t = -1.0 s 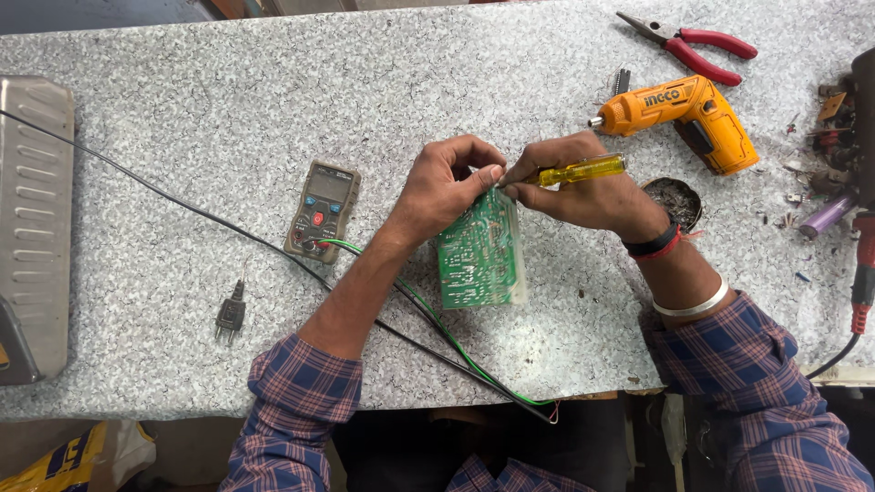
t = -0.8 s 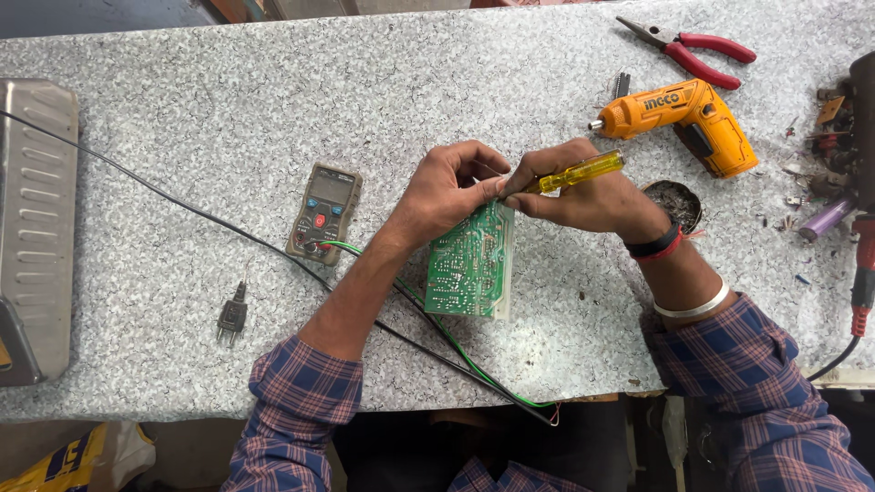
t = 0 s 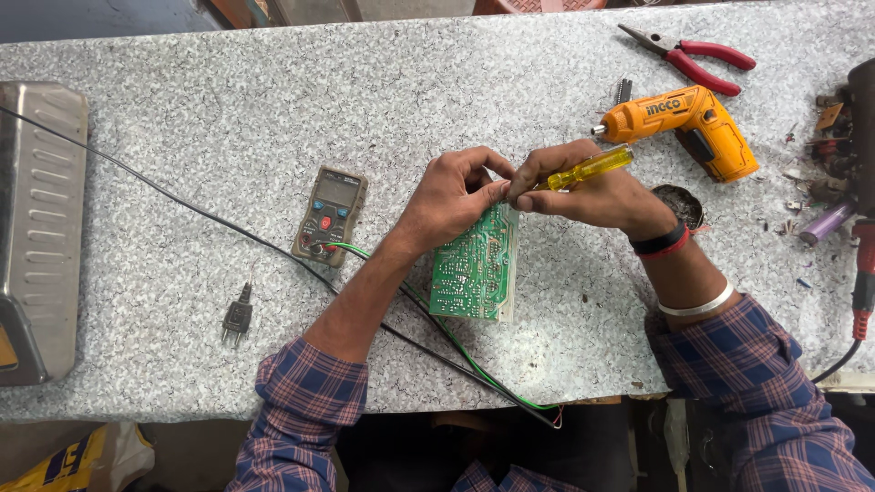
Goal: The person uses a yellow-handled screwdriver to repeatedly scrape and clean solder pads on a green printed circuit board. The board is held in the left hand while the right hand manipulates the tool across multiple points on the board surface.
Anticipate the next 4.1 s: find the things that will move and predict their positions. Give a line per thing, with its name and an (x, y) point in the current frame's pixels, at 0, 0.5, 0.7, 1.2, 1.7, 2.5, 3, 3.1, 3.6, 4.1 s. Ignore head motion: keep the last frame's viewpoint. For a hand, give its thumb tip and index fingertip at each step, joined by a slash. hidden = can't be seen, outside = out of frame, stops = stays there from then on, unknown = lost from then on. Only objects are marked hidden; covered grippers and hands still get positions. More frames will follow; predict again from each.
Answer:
right hand: (520, 208)/(516, 201) (528, 188)/(515, 194) (524, 188)/(516, 195) (530, 181)/(516, 190) (523, 188)/(514, 189) (517, 196)/(522, 194) (519, 199)/(524, 193) stops

